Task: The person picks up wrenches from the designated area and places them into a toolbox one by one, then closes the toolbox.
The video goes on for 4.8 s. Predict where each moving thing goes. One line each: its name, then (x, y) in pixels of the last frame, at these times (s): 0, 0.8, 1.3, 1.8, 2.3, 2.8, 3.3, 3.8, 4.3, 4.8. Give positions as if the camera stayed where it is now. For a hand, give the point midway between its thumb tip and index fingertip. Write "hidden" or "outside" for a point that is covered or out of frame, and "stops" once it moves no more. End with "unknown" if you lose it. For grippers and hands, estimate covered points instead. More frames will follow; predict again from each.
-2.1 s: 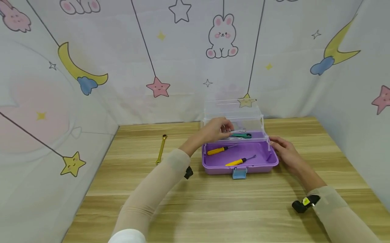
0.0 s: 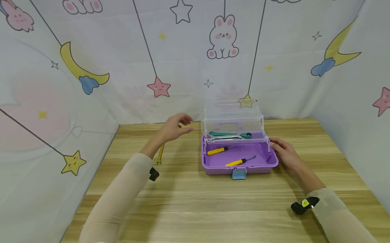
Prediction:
left hand: (189, 125) (173, 129) (164, 133) (159, 137) (158, 142) (159, 143) (159, 144) (161, 146) stops

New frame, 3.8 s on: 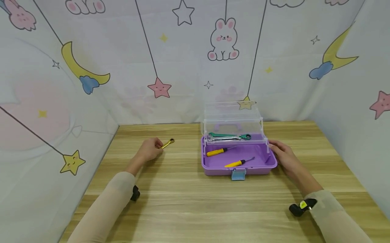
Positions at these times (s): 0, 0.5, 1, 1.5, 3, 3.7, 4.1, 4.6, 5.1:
gold wrench: (163, 146) (164, 147) (164, 145) (168, 141) (194, 124) (215, 122) (227, 123) (237, 129) (239, 135)
left hand: (160, 147) (161, 147) (162, 145) (165, 142) (188, 127) (209, 125) (218, 126) (229, 131) (230, 136)

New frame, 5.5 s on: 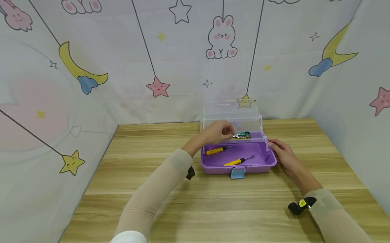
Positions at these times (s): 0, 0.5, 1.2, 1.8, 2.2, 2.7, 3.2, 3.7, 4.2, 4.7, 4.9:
left hand: (229, 136) (223, 134) (201, 127) (191, 122) (194, 122) (199, 126) (200, 127) (199, 125) (199, 119) (197, 114) (195, 114)
right hand: (262, 141) (262, 141) (261, 141) (261, 133) (258, 125) (255, 127) (254, 127) (254, 125) (258, 121) (264, 117) (265, 117)

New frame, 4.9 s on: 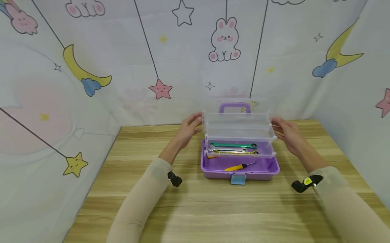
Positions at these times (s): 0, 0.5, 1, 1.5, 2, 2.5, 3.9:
left hand: (198, 115) (198, 117) (202, 121) (202, 125) (201, 132) (202, 136) (202, 122)
right hand: (268, 119) (272, 120) (271, 124) (267, 128) (262, 135) (258, 137) (238, 165)

